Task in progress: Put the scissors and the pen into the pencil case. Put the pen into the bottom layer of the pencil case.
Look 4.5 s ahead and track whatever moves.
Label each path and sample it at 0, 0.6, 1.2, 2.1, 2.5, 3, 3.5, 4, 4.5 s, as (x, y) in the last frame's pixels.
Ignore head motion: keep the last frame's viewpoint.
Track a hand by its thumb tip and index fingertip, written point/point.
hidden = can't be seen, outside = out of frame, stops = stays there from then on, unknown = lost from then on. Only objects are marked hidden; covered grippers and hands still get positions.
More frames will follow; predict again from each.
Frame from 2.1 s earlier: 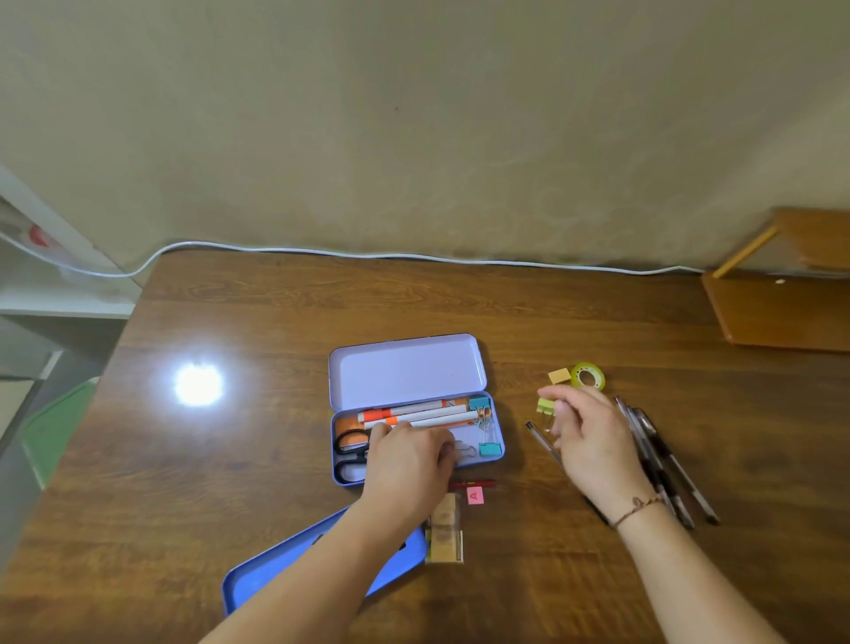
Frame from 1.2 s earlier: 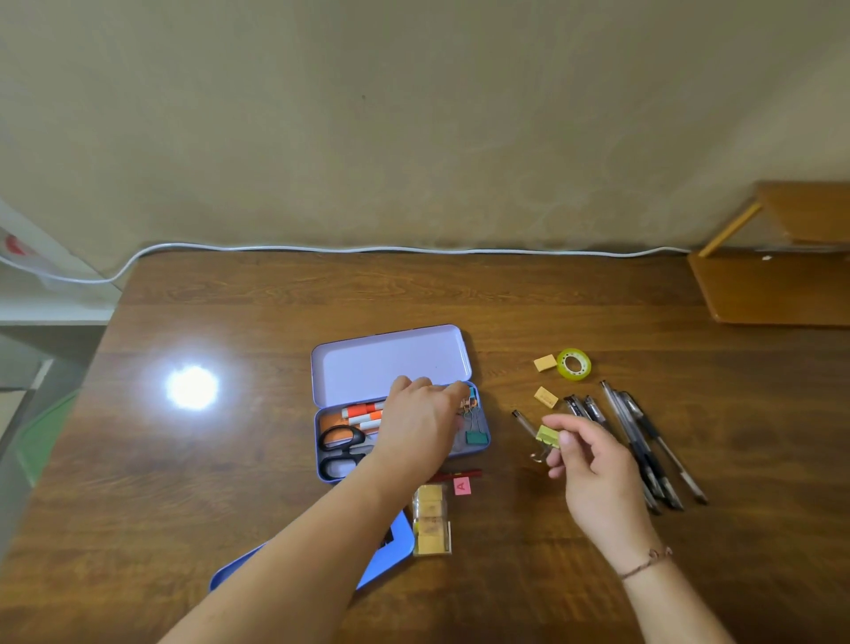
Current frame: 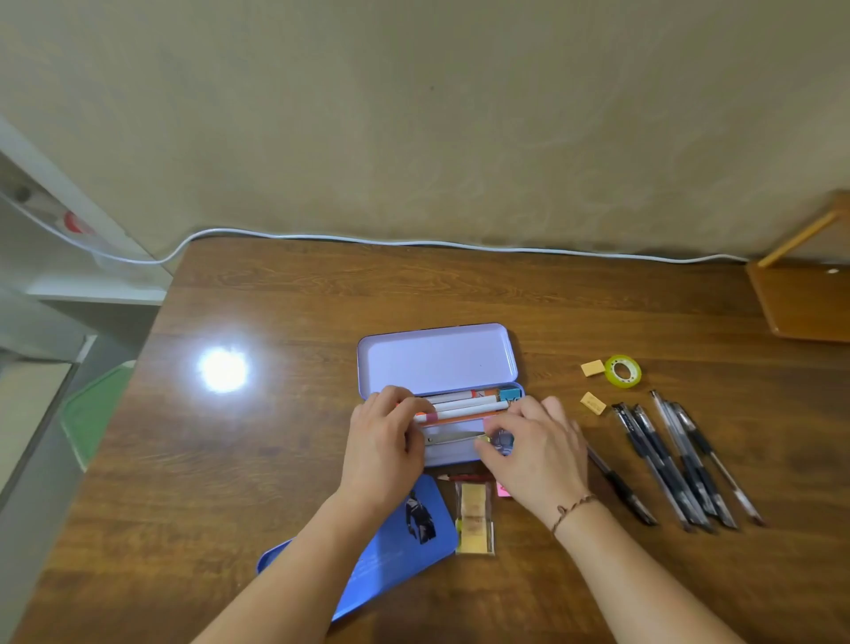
clear packet with yellow contents: (474, 517) (475, 517) (507, 541) (440, 440) (435, 440) (440, 446) (464, 430) stops
blue pencil case tray: (365, 548) (365, 548) (365, 548) (365, 548) (365, 548) (365, 548) (365, 548) (366, 560) (504, 592)
left hand: (404, 425)/(428, 415) (403, 439)/(405, 405) (397, 440)/(396, 405) (382, 446)/(384, 405) (379, 446)/(383, 406) (383, 445)/(372, 388) (407, 467)/(391, 393) (382, 463)/(376, 392) (421, 496)/(418, 427)
right hand: (476, 436)/(483, 425) (458, 557)/(484, 515) (502, 524)/(524, 500) (452, 447)/(439, 436) (450, 441)/(429, 422) (452, 457)/(439, 435) (490, 499)/(486, 474) (440, 565)/(442, 533) outside/(593, 619)

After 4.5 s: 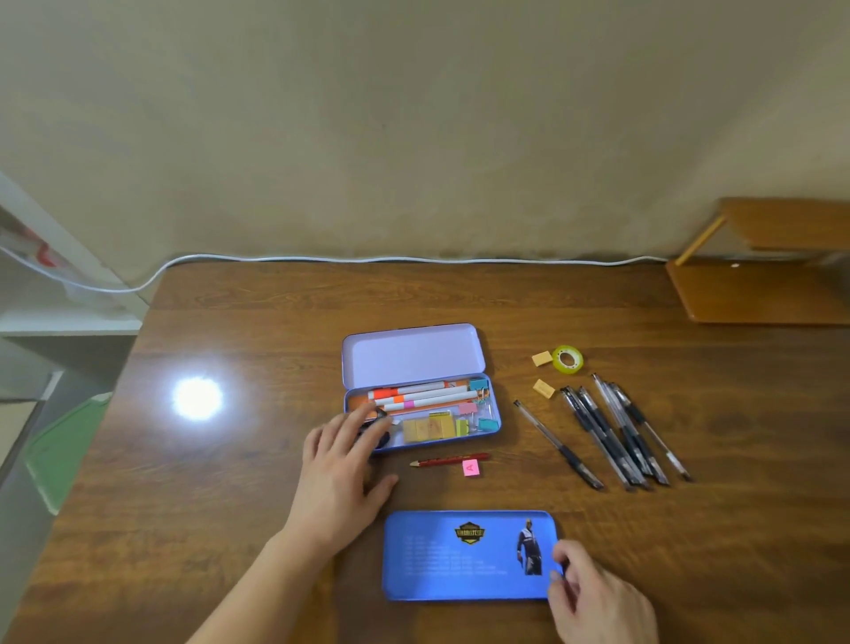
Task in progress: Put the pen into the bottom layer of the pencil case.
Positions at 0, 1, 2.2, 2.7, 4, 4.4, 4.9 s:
blue pencil case tray: (471, 555) (498, 556) (552, 507) (566, 516) stops
black gel pen: (559, 445) (488, 531) (542, 478) (550, 480) stops
black gel pen: (595, 440) (595, 440) (589, 477) (565, 495) (566, 491) (566, 491) hidden
black gel pen: (604, 438) (604, 438) (604, 438) (613, 440) (572, 497) (572, 497) hidden
black gel pen: (614, 437) (614, 437) (614, 437) (614, 437) (608, 512) (615, 549) (615, 549)
black gel pen: (623, 428) (623, 428) (623, 428) (623, 428) (623, 428) (630, 428) (597, 521)
left hand: (394, 479)/(388, 416) (502, 603)/(463, 493) (515, 495)/(516, 470) (533, 506)/(536, 488) (549, 498)/(526, 461) (538, 508)/(533, 486) (552, 502)/(535, 477)
right hand: (544, 612)/(550, 569) (537, 546)/(534, 536) (627, 489)/(623, 481) (626, 466)/(633, 456) (616, 508)/(609, 502) (651, 454)/(659, 443) (607, 519)/(600, 509)

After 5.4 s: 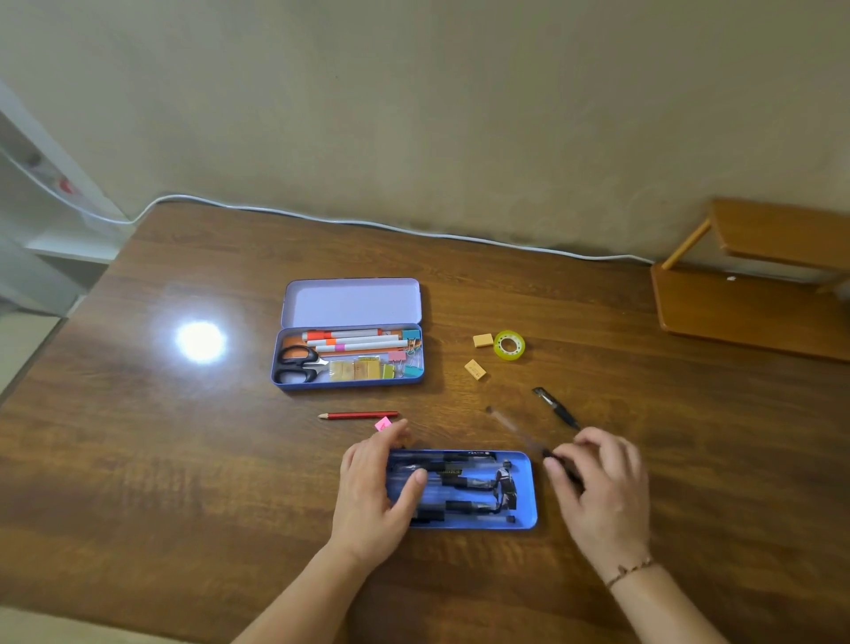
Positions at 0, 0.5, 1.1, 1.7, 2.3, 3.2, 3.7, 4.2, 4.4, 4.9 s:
black gel pen: (542, 449) (454, 511) stops
black gel pen: (567, 418) (577, 428) (458, 484) (440, 500) (440, 499) (507, 455) (438, 434) (430, 453) (431, 455) (438, 474)
left hand: (420, 466)/(410, 425) (419, 475)/(423, 456) (388, 471)/(395, 453) (394, 468)/(395, 458) (396, 470)/(392, 458) (391, 464)/(391, 451) (455, 449)/(452, 445) (410, 447)/(404, 440) (410, 455)/(407, 445) (407, 475)/(410, 453)
right hand: (553, 459)/(559, 458) (598, 457)/(607, 442) (485, 492)/(485, 484) (512, 461)/(511, 459) (496, 473)/(507, 474) (557, 437)/(551, 440) (431, 438)/(437, 403) (476, 478)/(474, 465) stops

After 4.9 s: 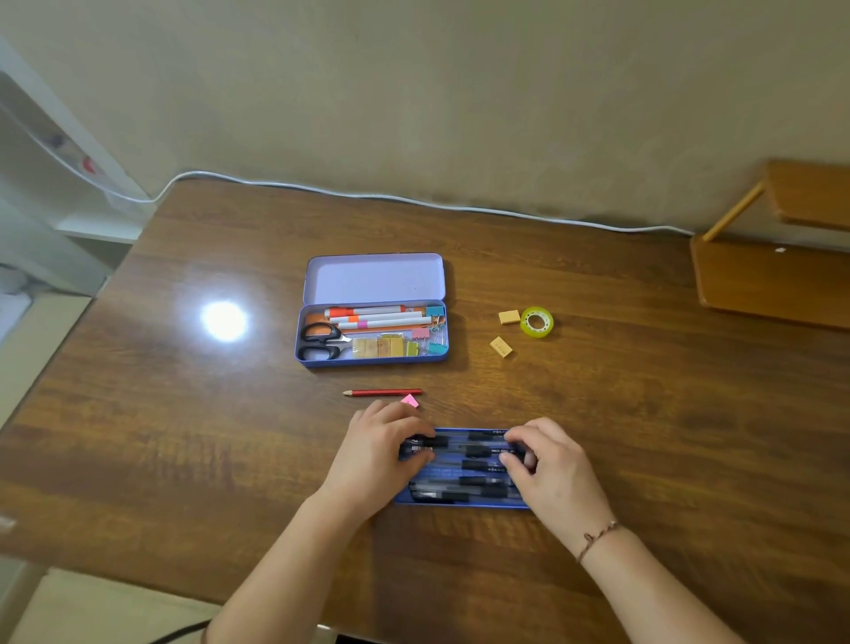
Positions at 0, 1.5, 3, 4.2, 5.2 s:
black gel pen: (465, 451) (470, 458) (481, 463) hidden hidden
left hand: (433, 452)/(435, 430) (444, 420)/(440, 398) (433, 449)/(436, 435) (415, 456)/(413, 444) (415, 443)/(415, 435)
right hand: (505, 451)/(503, 439) (549, 463)/(524, 447) (539, 476)/(534, 464) (511, 468)/(503, 465) (525, 491)/(523, 487)

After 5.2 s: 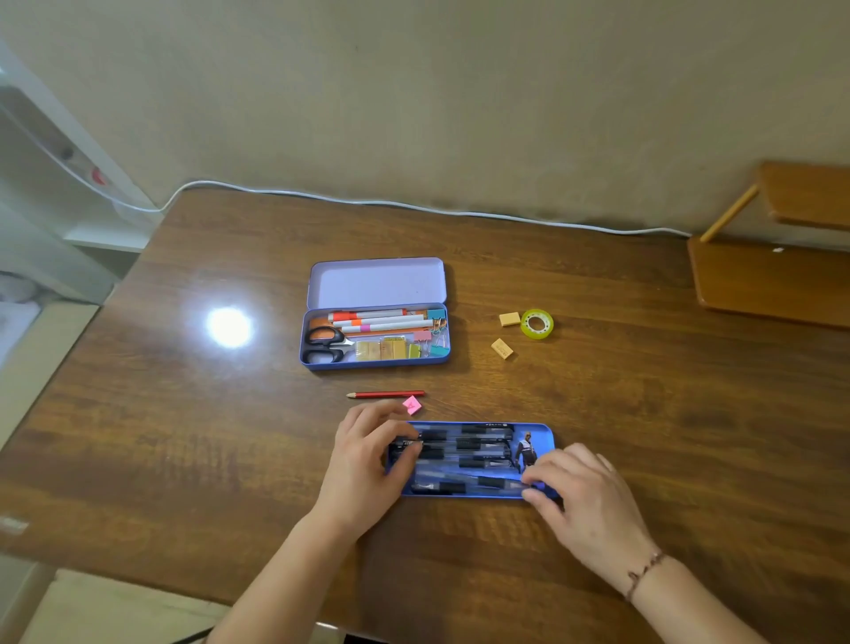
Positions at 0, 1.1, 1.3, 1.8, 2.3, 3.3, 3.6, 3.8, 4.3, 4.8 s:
black gel pen: (465, 490) (465, 490) (465, 490) (465, 490) (465, 490) (478, 486) (489, 470) (475, 442) (458, 480) (458, 478)
black gel pen: (485, 482) outside (714, 638) (651, 566) (468, 466) (450, 469) stops
left hand: (418, 444)/(417, 436) (611, 635)/(629, 627) outside (618, 572)/(613, 556) (429, 464)/(428, 457) (419, 465)/(415, 448) (494, 472)/(490, 465) (464, 457)/(469, 454) (399, 468)/(394, 449) (408, 481)/(403, 468)
right hand: (527, 490)/(525, 486) (767, 619)/(729, 570) (735, 609)/(711, 583) (707, 565)/(687, 558) (519, 476)/(512, 464) (538, 477)/(536, 481) (520, 445)/(519, 433) (480, 485)/(486, 434) (502, 498)/(494, 491) (495, 490)/(497, 488)

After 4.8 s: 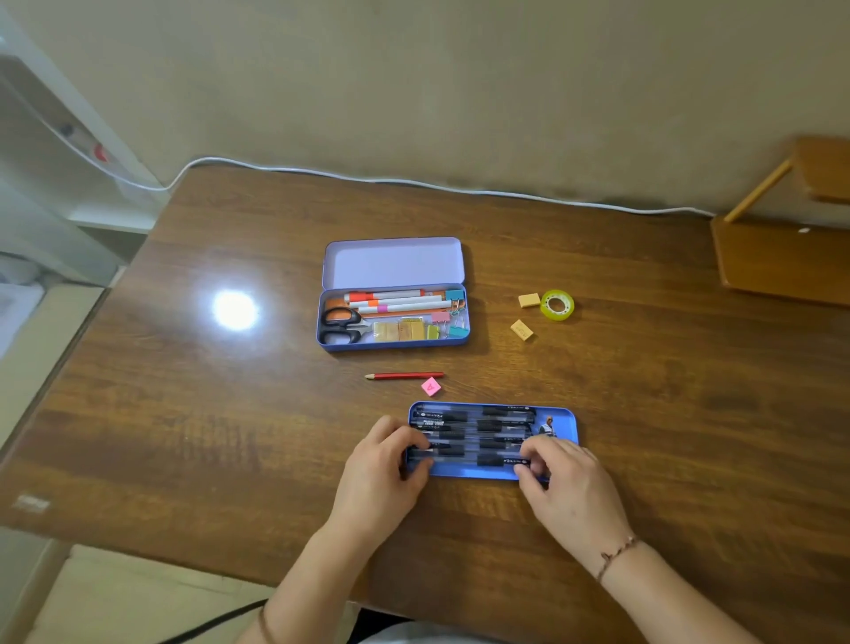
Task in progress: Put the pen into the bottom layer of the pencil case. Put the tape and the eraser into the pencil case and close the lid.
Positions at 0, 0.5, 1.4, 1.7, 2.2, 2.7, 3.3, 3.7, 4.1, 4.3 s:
short red pencil: (405, 376) (410, 368) (467, 462) (491, 448) (491, 448) (491, 448) hidden hidden hidden hidden
yellow-green tape roll: (556, 304) (556, 304) (556, 304) (557, 304) (554, 425) (550, 415) stops
tan eraser: (522, 329) (522, 329) (522, 329) (522, 329) (522, 329) (522, 329) (574, 406) (552, 446) (545, 442) (546, 441)
left hand: (430, 462)/(426, 449) (386, 370)/(386, 364) (465, 475)/(459, 445) (517, 488)/(501, 385) (512, 478)/(499, 387) (440, 376)/(429, 366) (539, 452)/(531, 373) (536, 472)/(538, 381) (536, 472)/(535, 381) (549, 453)/(533, 384)
right hand: (518, 471)/(520, 469) (538, 472)/(535, 446) (492, 445)/(494, 433) (552, 328)/(560, 274) (547, 450)/(549, 396) (542, 386)/(545, 358) (568, 415)/(568, 401) (558, 439)/(561, 440) (551, 448)/(562, 456) (563, 347)/(555, 327)

